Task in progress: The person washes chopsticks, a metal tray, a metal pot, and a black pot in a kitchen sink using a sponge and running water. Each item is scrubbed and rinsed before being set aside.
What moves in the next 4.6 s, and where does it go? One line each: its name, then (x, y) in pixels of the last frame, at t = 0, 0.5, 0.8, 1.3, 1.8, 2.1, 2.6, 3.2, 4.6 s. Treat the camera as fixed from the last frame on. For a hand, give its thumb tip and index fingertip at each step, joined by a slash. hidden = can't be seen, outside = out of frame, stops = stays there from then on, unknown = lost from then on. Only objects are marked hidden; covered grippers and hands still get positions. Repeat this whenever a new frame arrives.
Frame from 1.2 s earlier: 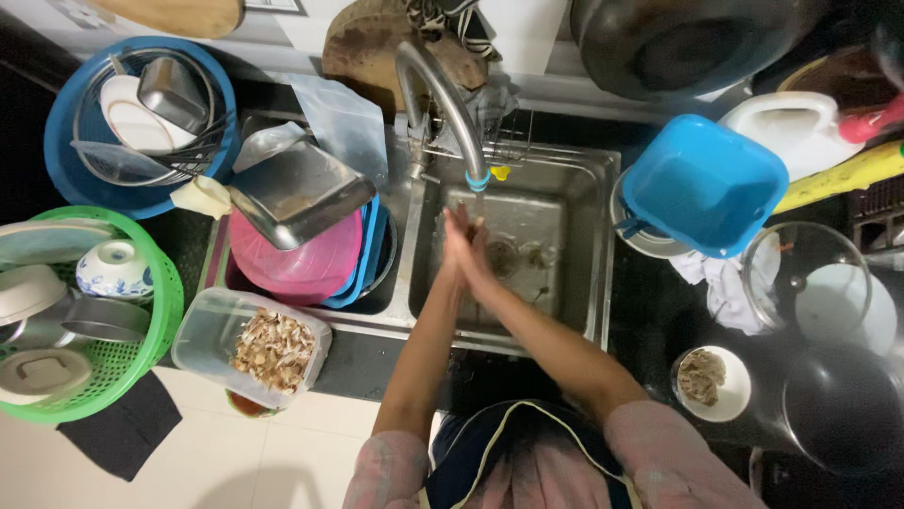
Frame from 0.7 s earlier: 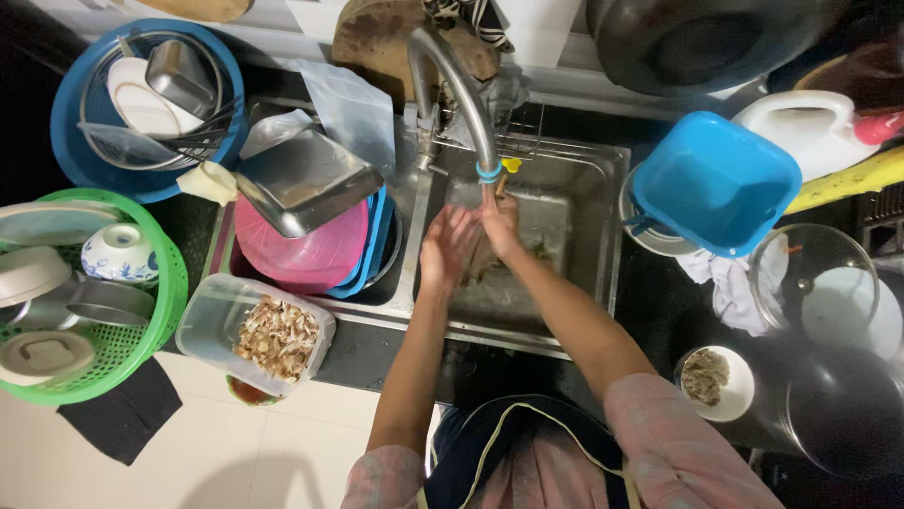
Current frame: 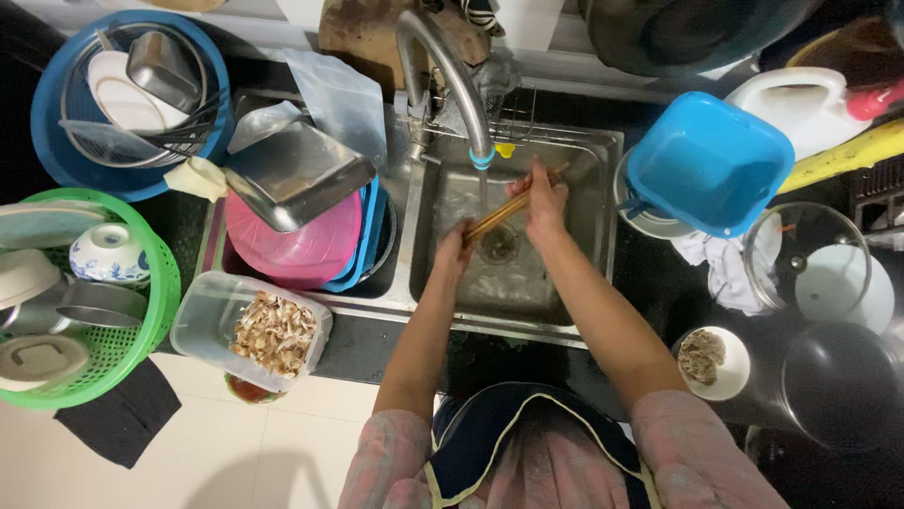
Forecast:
bunch of wooden chopsticks: (508, 209) (491, 212) (488, 221) (520, 264) (535, 275) (505, 279) (504, 281) (502, 277) (569, 255)
metal faucet handle: (424, 157) (424, 157) (424, 157) (417, 157) (446, 170) stops
left hand: (464, 216)/(475, 219) (470, 221)/(465, 220) (451, 212)/(449, 219) (419, 160)/(429, 159) (479, 233)/(489, 227) (508, 272)/(523, 265) (514, 286)/(527, 275) (501, 280)/(511, 262) (506, 272)/(521, 266)
right hand: (534, 164)/(527, 183) (486, 194)/(476, 200) (471, 212)/(468, 218) (507, 274)/(503, 273) (531, 292)/(518, 291) (516, 289)/(504, 308) (511, 298)/(499, 315) (517, 287)/(506, 294) (568, 263)/(563, 261)

